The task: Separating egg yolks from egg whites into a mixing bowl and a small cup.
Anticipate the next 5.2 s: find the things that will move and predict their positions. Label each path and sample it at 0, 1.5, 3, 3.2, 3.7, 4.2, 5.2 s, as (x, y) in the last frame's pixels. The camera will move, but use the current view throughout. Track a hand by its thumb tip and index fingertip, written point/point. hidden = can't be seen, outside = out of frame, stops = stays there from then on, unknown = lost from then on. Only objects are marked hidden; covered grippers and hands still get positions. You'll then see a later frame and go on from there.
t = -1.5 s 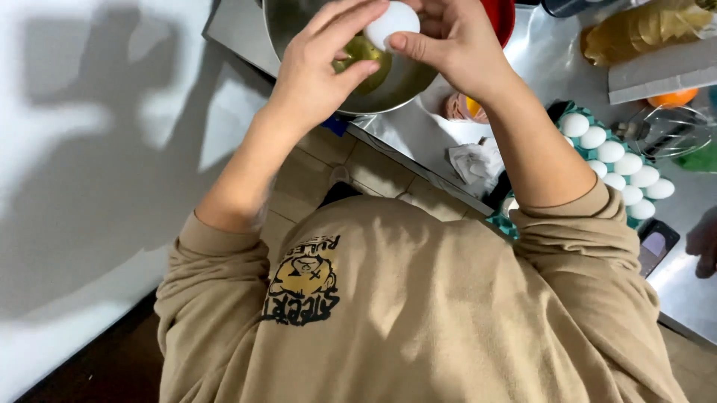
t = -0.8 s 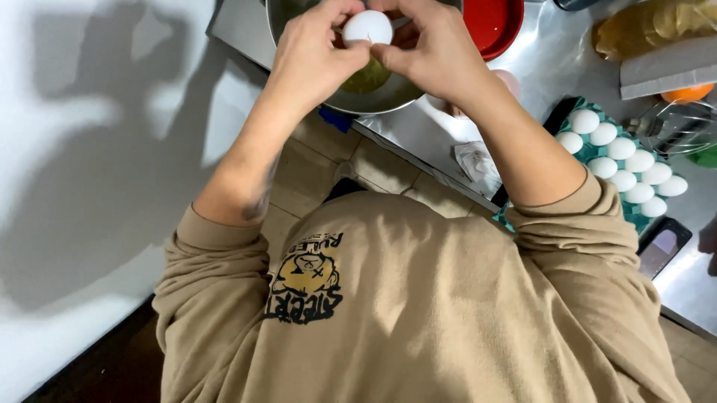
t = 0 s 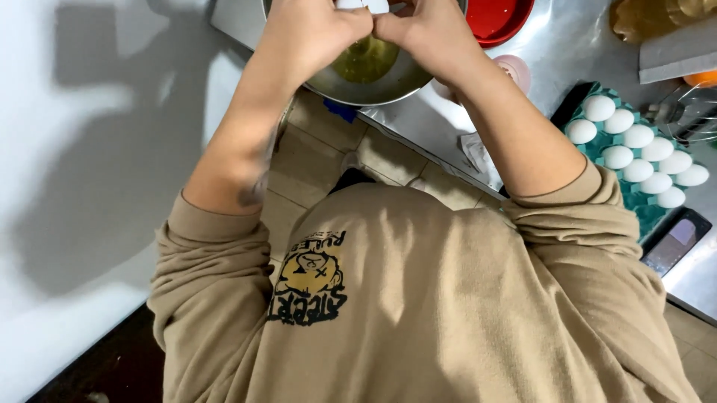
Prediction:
white egg / jagged eggshell: (362, 6) (381, 13) (378, 27) (381, 26) (389, 25) (416, 3) (386, 38)
white eggshell half: hidden (322, 10) (342, 41) (345, 39) (353, 43) (350, 39) (346, 42)
left hand: (361, 15)/outside (312, 32)/(316, 11) (342, 63)/(341, 1) (343, 62)/(346, 4) (343, 61)/(350, 12) (340, 60)/(346, 8) (337, 61)/(345, 8)
right hand: (378, 24)/(374, 6) (410, 13)/(398, 2) (392, 43)/outside (392, 44)/outside (394, 46)/outside (419, 34)/outside (389, 63)/(384, 16)

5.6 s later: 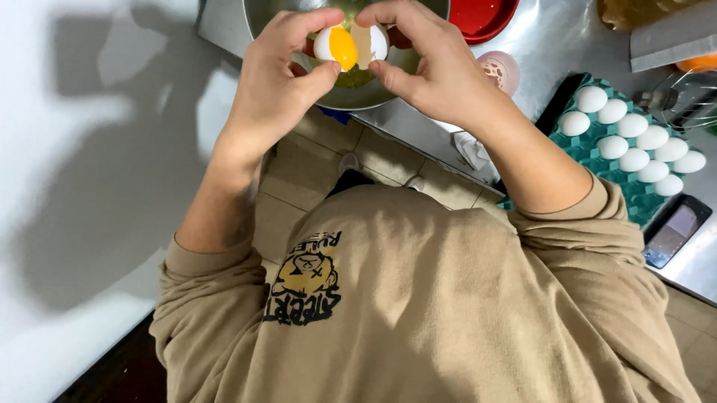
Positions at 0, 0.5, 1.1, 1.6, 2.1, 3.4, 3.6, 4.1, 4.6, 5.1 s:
white egg / jagged eggshell: (371, 44) (368, 61) (426, 44) (428, 32) (420, 5) (420, 36) (417, 40) (417, 41) (422, 41) (449, 18)
white eggshell half: (334, 48) (336, 55) (299, 37) (317, 36) outside (378, 42) (376, 47) (378, 50) (378, 49) (368, 47)
left hand: (332, 67)/(336, 15) (338, 77)/(347, 25) (293, 53)/(287, 59) (313, 56)/(315, 29) (335, 26)/outside (374, 60)/(385, 15) (374, 65)/(384, 19) (377, 71)/(381, 22) (367, 69)/(368, 21) (359, 68)/(362, 21)
right hand: (375, 69)/(370, 22) (370, 83)/(373, 43) (409, 65)/(441, 22) (411, 53)/(443, 9) (434, 25)/(441, 24) (426, 59)/(432, 20) (424, 60)/(427, 22) (416, 65)/(415, 19) (420, 67)/(415, 18) (452, 43)/(450, 15)

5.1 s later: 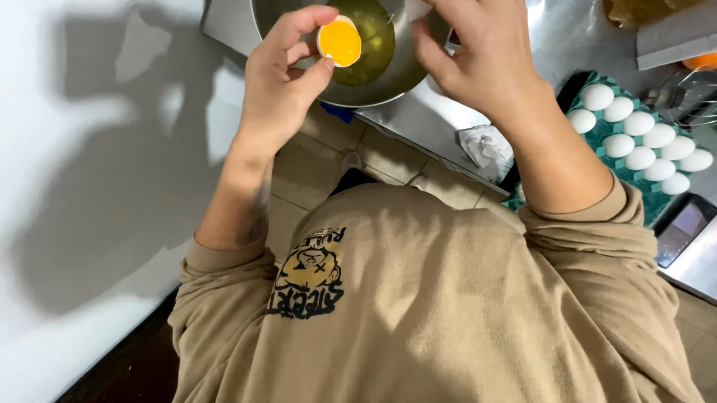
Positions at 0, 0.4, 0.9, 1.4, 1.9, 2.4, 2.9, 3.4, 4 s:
white egg / jagged eggshell: (414, 9) (412, 9) (372, 33) (368, 38) (374, 32) (392, 27) (397, 20) (401, 18) (395, 20)
white eggshell half: (338, 41) (333, 36) (329, 41) (332, 43) (318, 36) (332, 25) (342, 29) (353, 29) (351, 32)
left hand: (331, 63)/(330, 15) (323, 58)/(322, 17) (324, 61)/(320, 12) (331, 63)/(332, 12) (325, 56)/(326, 3) (313, 48)/outside (324, 46)/(355, 0) (351, 60)/(353, 3) (351, 59)/outside
right hand: (420, 33)/(415, 5) (419, 34)/outside (386, 60)/(378, 15) (381, 66)/(379, 19) (383, 60)/(392, 19) (399, 51)/(410, 10) (403, 44)/outside stops

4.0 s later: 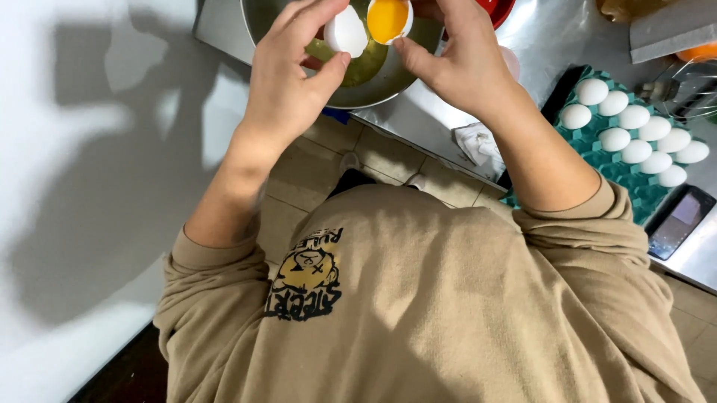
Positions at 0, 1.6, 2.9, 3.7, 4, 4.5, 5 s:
white egg / jagged eggshell: (390, 19) (394, 1) (506, 75) (529, 132) (582, 157) (623, 193) (623, 193)
white eggshell half: (346, 31) (342, 51) (330, 33) (526, 128) (583, 156) (623, 193) (623, 193)
whole white egg: (671, 176) (671, 176) (671, 176) (671, 176) (671, 176) (671, 176) (697, 177)
left hand: (346, 59)/outside (345, 72)/(346, 6) (322, 59)/(323, 13) (503, 148)/(527, 104) (542, 165)/(578, 108) (551, 152)/(572, 125) (505, 148)/(524, 122)
right hand: (401, 44)/outside (397, 15)/outside (502, 91)/(510, 60) (504, 156)/(547, 121) (555, 177)/(597, 150) (580, 197)/(619, 173) (674, 191)/(700, 165)

